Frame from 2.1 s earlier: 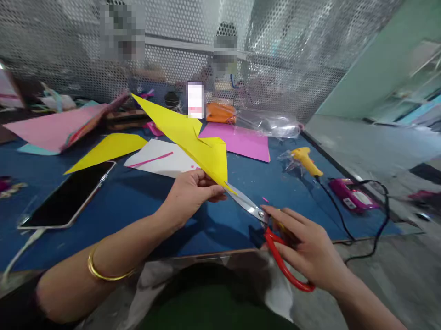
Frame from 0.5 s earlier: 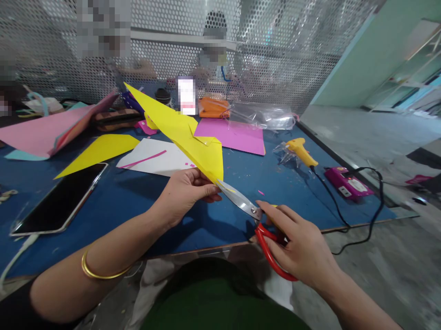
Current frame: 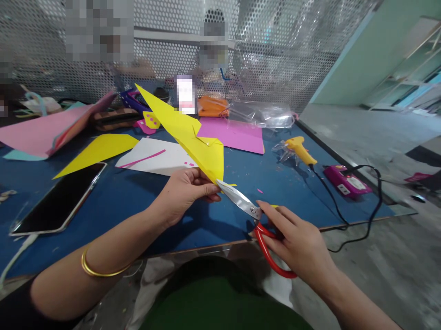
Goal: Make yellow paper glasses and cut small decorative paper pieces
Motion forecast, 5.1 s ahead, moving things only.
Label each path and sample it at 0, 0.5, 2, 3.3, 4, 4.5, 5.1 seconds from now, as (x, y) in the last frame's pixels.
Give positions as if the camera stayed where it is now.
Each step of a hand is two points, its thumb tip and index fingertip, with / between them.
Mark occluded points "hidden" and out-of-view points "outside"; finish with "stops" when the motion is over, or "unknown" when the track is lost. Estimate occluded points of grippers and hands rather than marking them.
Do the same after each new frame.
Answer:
folded yellow paper glasses cutout: (189, 138) (191, 139) (159, 154) (204, 207) (202, 206) (199, 207) (198, 211)
scissors with red and yellow handles: (258, 216) (255, 216) (282, 191) stops
left hand: (225, 189)/(220, 182) (225, 189)/(220, 182) (223, 193)/(221, 193) (203, 218)/(201, 226) (204, 218)/(197, 228) (200, 219)/(198, 227) (188, 222)/(188, 229)
right hand: (261, 227)/(257, 204) (259, 226)/(256, 202) (227, 190)/(231, 201) (225, 235)/(218, 224) (235, 230)/(237, 214) (210, 244)/(204, 227) (204, 241)/(198, 229)

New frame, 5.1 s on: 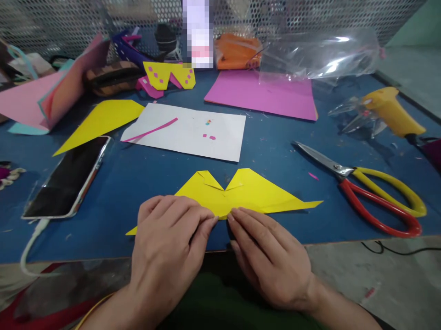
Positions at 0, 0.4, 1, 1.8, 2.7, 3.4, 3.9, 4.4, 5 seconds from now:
folded yellow paper glasses cutout: (225, 200) (225, 200) (223, 201) (223, 203) (222, 204) (220, 205) (220, 207) stops
left hand: (212, 215)/(212, 223) (212, 214)/(204, 227) (199, 216)/(197, 228) (194, 217)/(192, 228) (177, 217)/(175, 228) (167, 218)/(163, 231) (155, 220)/(153, 233) (143, 222)/(140, 235) (122, 221)/(118, 234)
right hand: (235, 241)/(226, 224) (231, 241)/(224, 221) (222, 244)/(216, 222) (207, 251)/(208, 221) (197, 252)/(193, 225) (181, 260)/(180, 228) (171, 272)/(172, 231) (168, 267)/(167, 232) (172, 261)/(165, 230)

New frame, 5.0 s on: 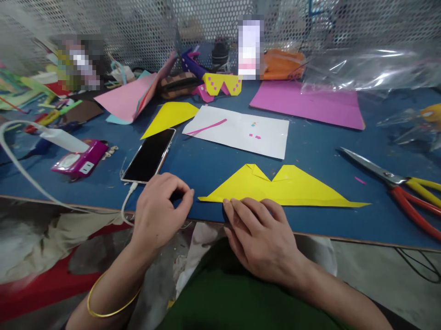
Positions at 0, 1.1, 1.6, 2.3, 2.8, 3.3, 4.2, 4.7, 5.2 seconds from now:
left hand: (191, 189)/(188, 198) (233, 235)/(236, 206) (246, 230)/(247, 202) (287, 236)/(287, 201) (281, 226)/(285, 200) (266, 228)/(281, 201) (225, 226)/(218, 199) (227, 232)/(208, 200) (263, 233)/(283, 205)
right hand: (228, 226)/(223, 201) (246, 229)/(240, 203) (282, 226)/(277, 202) (323, 225)/(319, 199) (365, 223)/(355, 202) (290, 237)/(285, 206) (288, 233)/(289, 210) (286, 234)/(285, 209) (292, 238)/(285, 207)

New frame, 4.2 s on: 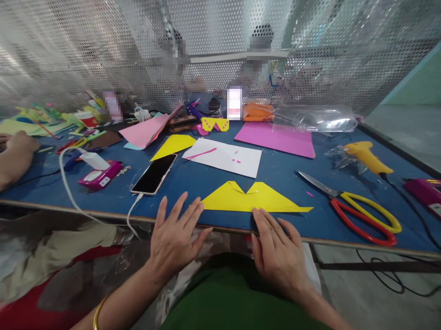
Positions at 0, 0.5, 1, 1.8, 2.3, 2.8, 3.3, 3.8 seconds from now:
left hand: (209, 227)/(205, 205) (209, 230)/(195, 200) (240, 236)/(252, 211) (253, 234)/(254, 209) (250, 240)/(254, 211) (204, 230)/(201, 206) (242, 239)/(245, 214) (245, 239)/(245, 213)
right hand: (255, 232)/(254, 213) (253, 233)/(253, 213) (257, 235)/(252, 211) (299, 225)/(303, 206) (254, 236)/(255, 212) (252, 231)/(256, 209) (252, 234)/(256, 211) (244, 239)/(247, 214)

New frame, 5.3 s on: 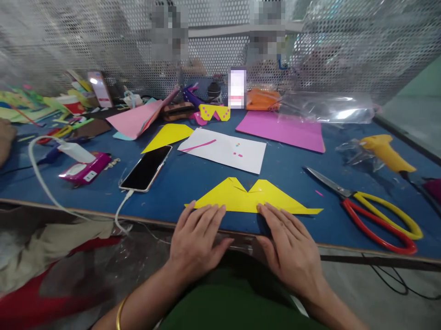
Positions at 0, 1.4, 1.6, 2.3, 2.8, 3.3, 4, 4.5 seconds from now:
left hand: (230, 234)/(226, 209) (256, 239)/(259, 210) (258, 239)/(259, 210) (254, 234)/(260, 211) (258, 239)/(259, 212) (253, 247)/(249, 212) (188, 230)/(181, 200) (260, 240)/(263, 212)
right hand: (260, 235)/(260, 209) (300, 235)/(304, 210) (307, 233)/(313, 208) (268, 241)/(272, 211) (309, 232)/(311, 209) (260, 239)/(264, 212) (264, 236)/(265, 212) (273, 230)/(267, 209)

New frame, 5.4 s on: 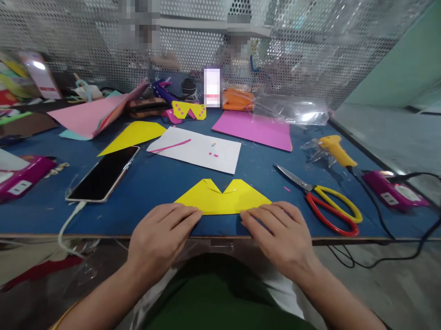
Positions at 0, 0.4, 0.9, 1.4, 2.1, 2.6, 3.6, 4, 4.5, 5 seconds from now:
left hand: (191, 221)/(203, 214) (192, 217)/(201, 214) (203, 217)/(210, 214) (207, 205)/(209, 211) (211, 198)/(207, 209) (211, 198)/(206, 207) (224, 227)/(225, 210) (222, 225)/(224, 209) (236, 231)/(237, 212) (237, 233)/(234, 211)
right hand: (254, 222)/(243, 215) (237, 216)/(232, 215) (238, 212)/(233, 213) (230, 205)/(227, 211) (233, 203)/(232, 212) (231, 203)/(233, 210) (241, 201)/(241, 209) (244, 203)/(239, 202) stops

